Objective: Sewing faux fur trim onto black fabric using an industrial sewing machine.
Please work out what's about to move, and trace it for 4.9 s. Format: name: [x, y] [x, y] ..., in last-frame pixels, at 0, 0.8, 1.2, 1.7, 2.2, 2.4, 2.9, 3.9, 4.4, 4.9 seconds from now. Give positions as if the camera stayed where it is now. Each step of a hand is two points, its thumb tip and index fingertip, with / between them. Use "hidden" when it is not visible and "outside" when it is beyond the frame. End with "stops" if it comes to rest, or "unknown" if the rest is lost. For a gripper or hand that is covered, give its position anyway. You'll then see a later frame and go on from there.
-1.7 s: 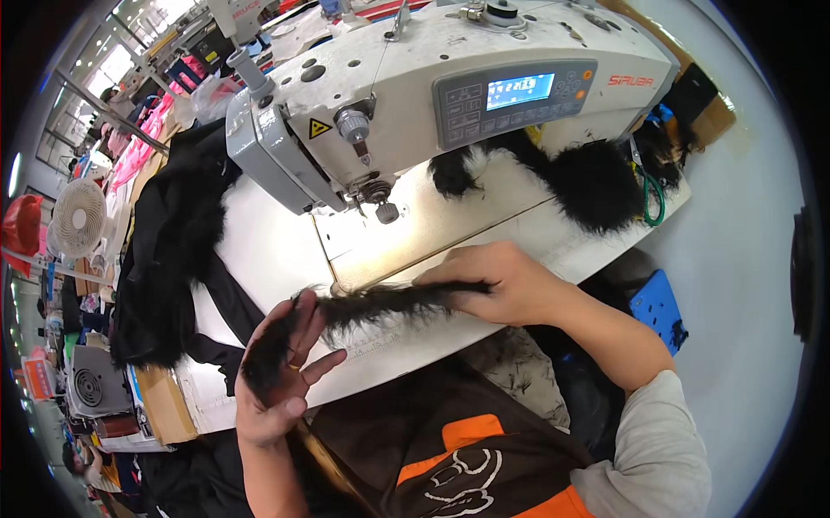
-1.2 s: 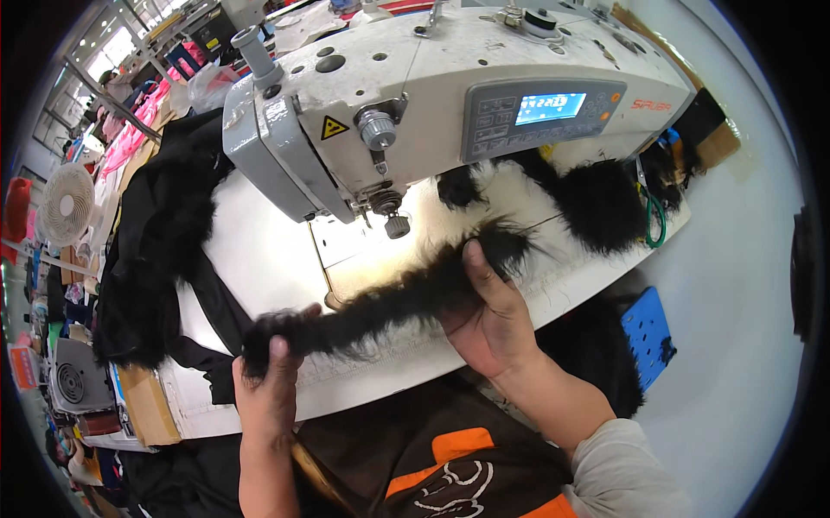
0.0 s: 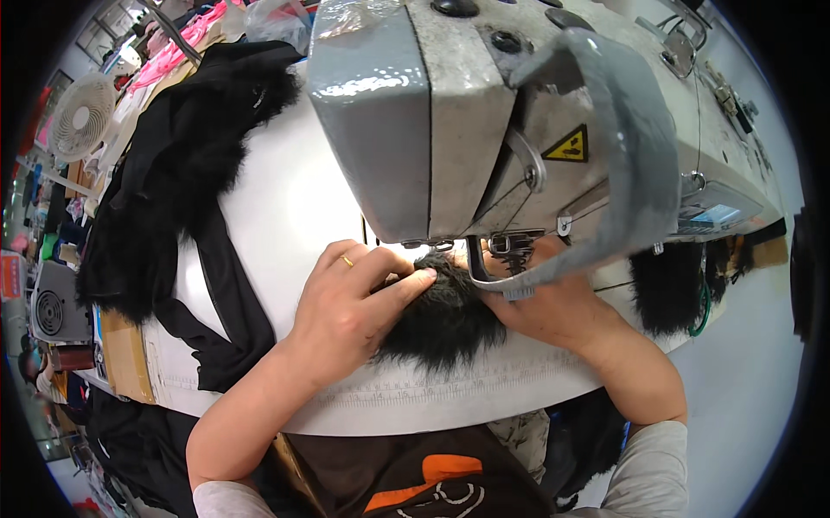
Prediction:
black faux fur strip: [438, 324] [440, 337] [441, 336] [445, 339] [444, 321] [440, 318] [439, 316] [445, 301] [443, 299] [443, 327]
left hand: [392, 298]/[425, 273] [396, 301]/[419, 266] [394, 294]/[411, 276] [413, 289]/[407, 278] [410, 266]/[395, 262] [410, 266]/[400, 257] [409, 266]/[414, 244] [410, 248]/[393, 242] [407, 245]/[383, 248] [419, 281]/[418, 265]
right hand: [489, 293]/[495, 277] [453, 282]/[448, 263] [452, 283]/[448, 266] [455, 279]/[451, 263] [454, 263]/[457, 237] [473, 261]/[454, 234] [489, 270]/[480, 244] [506, 224]/[471, 221] [465, 248]/[454, 220] [470, 272]/[470, 261]

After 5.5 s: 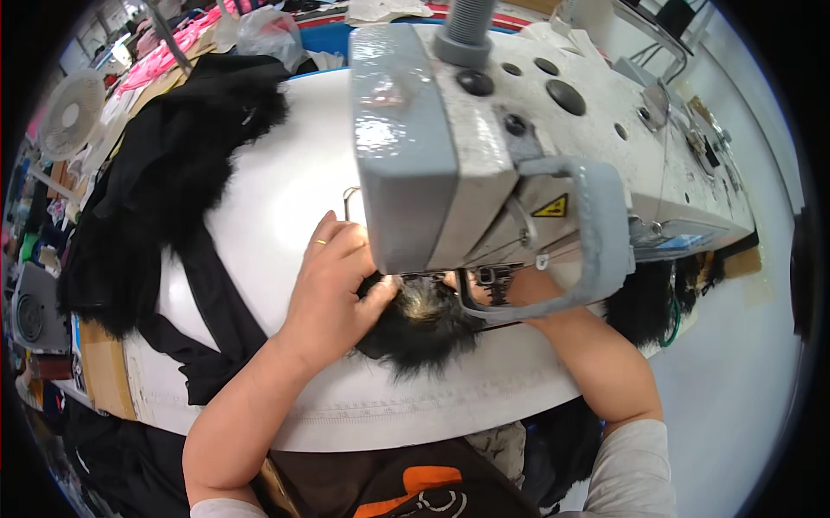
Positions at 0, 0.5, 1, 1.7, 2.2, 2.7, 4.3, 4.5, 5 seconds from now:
black faux fur strip: [420, 334] [428, 323] [409, 319] [649, 290] hidden hidden hidden hidden hidden
black faux fur strip: hidden hidden hidden [583, 234] [562, 237] [510, 379] [411, 348] [417, 350] [422, 347]
left hand: [390, 287]/[392, 267] [387, 276]/[377, 270] [394, 279]/[383, 266] [484, 349]/[487, 321] [481, 275]/[490, 257] [416, 425]/[429, 409] [381, 301]/[392, 287] [386, 307]/[397, 290] [377, 320]/[398, 293]
right hand: [460, 287]/[453, 260] [471, 274]/[465, 261] [443, 279]/[442, 247] [668, 288]/[682, 271] [590, 330]/[612, 308] [448, 403]/[422, 383] [442, 300]/[437, 277] [446, 306]/[451, 283] [455, 309]/[449, 280]

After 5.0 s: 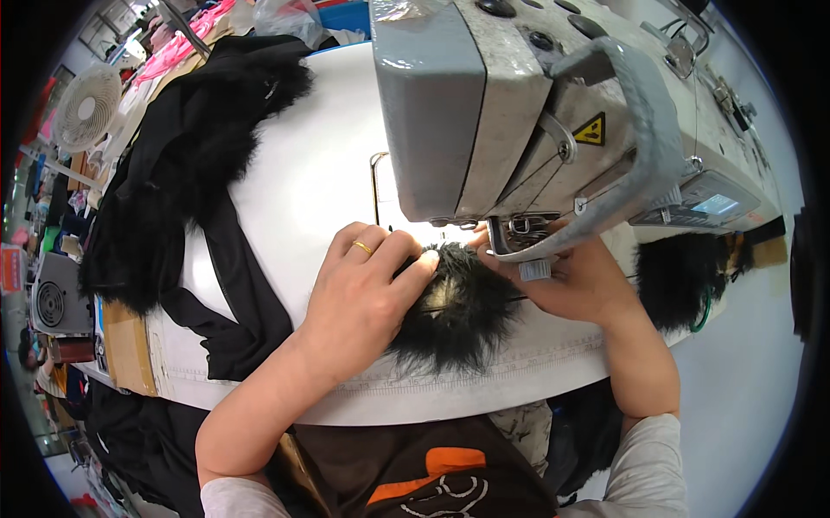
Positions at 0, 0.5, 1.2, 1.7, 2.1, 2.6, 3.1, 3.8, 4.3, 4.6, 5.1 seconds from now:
black faux fur strip: [451, 317] [448, 331] [452, 309] [454, 299] [455, 298] [455, 288] [453, 294] [457, 329] [473, 351] [446, 429] [444, 399]
black fur-trimmed garment: [185, 164] [185, 164] [185, 164] [185, 164] [185, 164] [185, 164] [185, 164] [185, 164] [185, 164] [185, 164] [174, 196]
left hand: [405, 289]/[428, 261] [418, 280]/[421, 270] [417, 259]/[412, 245] [424, 243]/[409, 236] [424, 241]/[413, 229] [425, 232]/[406, 226] [419, 241]/[405, 234] [429, 294]/[438, 274] [448, 300]/[461, 278] [385, 392]/[356, 372] [303, 449]/[290, 441]
right hand: [486, 278]/[480, 249] [452, 276]/[460, 264] [478, 249]/[474, 229] [493, 249]/[482, 241] [489, 252]/[481, 241] [503, 244]/[483, 235] [482, 244]/[471, 231] [475, 291]/[486, 267] [486, 299]/[487, 278] [479, 428]/[483, 410] [471, 403]/[455, 388]

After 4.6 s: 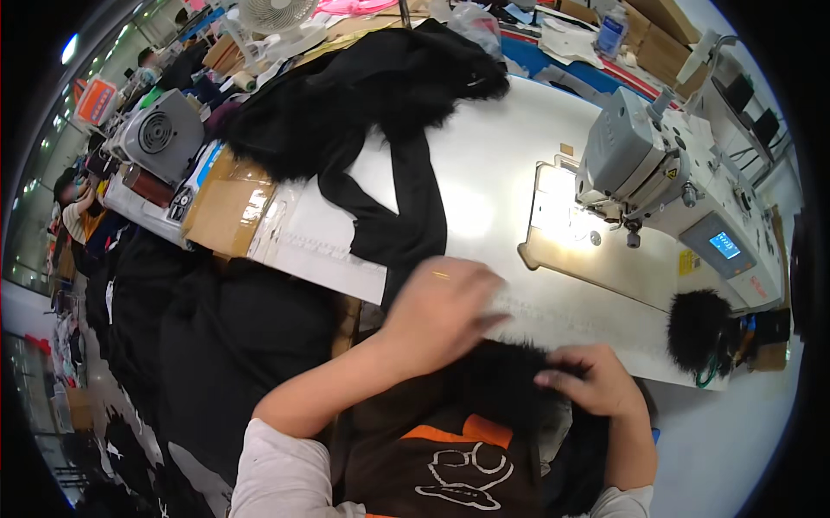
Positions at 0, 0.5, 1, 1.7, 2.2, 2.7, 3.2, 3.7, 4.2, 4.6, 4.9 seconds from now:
black faux fur strip: [512, 378] [545, 329] [504, 326] [506, 336] [480, 364] [461, 363] [467, 318] [462, 327] [444, 336] [578, 279] [516, 256]
black fur-trimmed garment: [363, 104] [359, 110] [370, 108] [375, 116] [372, 123] [365, 124] [365, 125] [365, 122] [368, 104] stops
left hand: [501, 315]/[498, 284] [427, 331]/[415, 322] [467, 379]/[471, 314] [458, 365]/[461, 350] [384, 352]/[385, 338] [382, 371]/[379, 350] [431, 398]/[428, 337] [406, 367]/[415, 342] [350, 293]/[353, 287] [471, 236]/[471, 227] [487, 268]/[482, 278]
right hand: [542, 381]/[545, 371] [569, 330]/[555, 323] [487, 348]/[484, 325] [481, 364]/[484, 345] [466, 396]/[467, 372] [447, 395]/[449, 388] [452, 341]/[450, 320] [438, 349]/[438, 334] [437, 369]/[440, 344] [568, 278]/[563, 260] [502, 294]/[505, 276]

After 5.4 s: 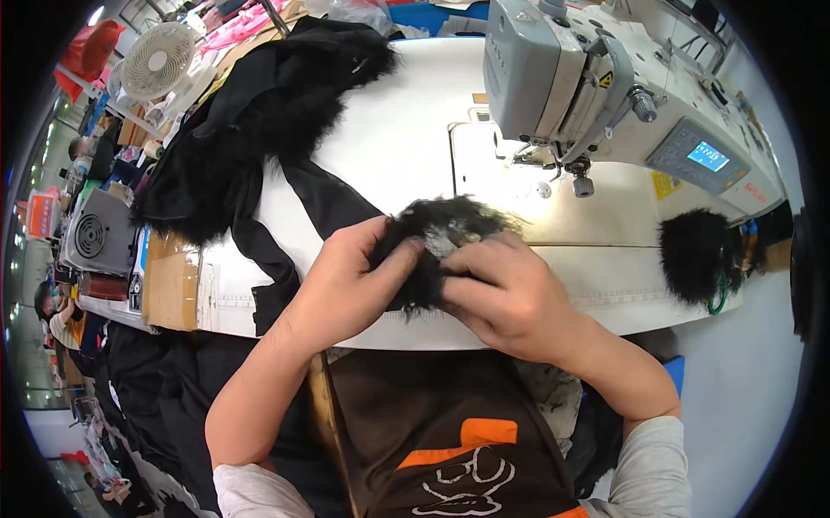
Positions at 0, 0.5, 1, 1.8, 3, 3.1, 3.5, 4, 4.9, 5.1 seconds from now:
black faux fur strip: [434, 246] [406, 258] [435, 250] [414, 282] [401, 300] [395, 294] [409, 230] [465, 232] hidden hidden
black fur-trimmed garment: [262, 129] [260, 128] [273, 119] [299, 119] [294, 120] [292, 117] [297, 105] [301, 100] stops
left hand: [416, 242]/[411, 252] [357, 249]/[372, 221] [405, 298]/[414, 265] [387, 322]/[393, 294] [383, 362]/[380, 331] [377, 371]/[378, 340] [378, 256]/[386, 246] [455, 280]/[457, 263] [455, 234]/[462, 222] [459, 223]/[463, 208]
right hand: [451, 306]/[453, 287] [465, 324]/[463, 311] [455, 314]/[451, 295] [448, 312]/[438, 282] [451, 346]/[410, 328] [452, 347]/[413, 329] [457, 261]/[453, 252] [509, 269]/[486, 256] [544, 231]/[557, 236] [545, 232]/[556, 235]

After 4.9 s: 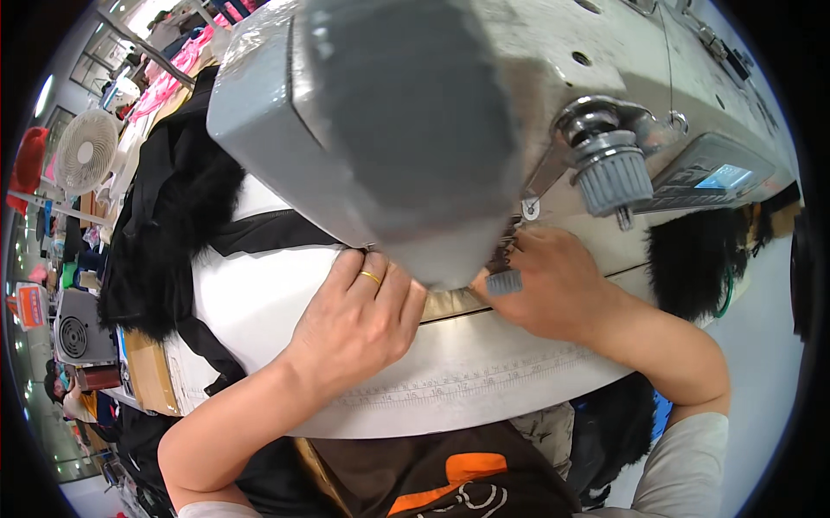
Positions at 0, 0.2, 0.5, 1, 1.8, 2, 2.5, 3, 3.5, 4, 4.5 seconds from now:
black faux fur strip: hidden hidden hidden [440, 248] [448, 245] [445, 243] [444, 237] [440, 238] [443, 289] [426, 261] [444, 282]
left hand: [388, 301]/[392, 286] [390, 287]/[392, 270] [377, 276]/[378, 275] [395, 250]/[381, 262] [403, 244]/[388, 255] [400, 241]/[385, 249] [402, 239]/[387, 243] [405, 245]/[386, 250] [426, 295]/[416, 285] [360, 250]/[369, 232] [387, 296]/[402, 271]
right hand: [495, 278]/[512, 282] [496, 278]/[512, 280] [499, 251]/[504, 251] [505, 255]/[514, 249] [495, 248]/[519, 247] [496, 246]/[518, 244] [502, 241]/[519, 238] [500, 248]/[506, 239] [462, 289]/[440, 265] [489, 255]/[478, 239] [495, 267]/[494, 257]

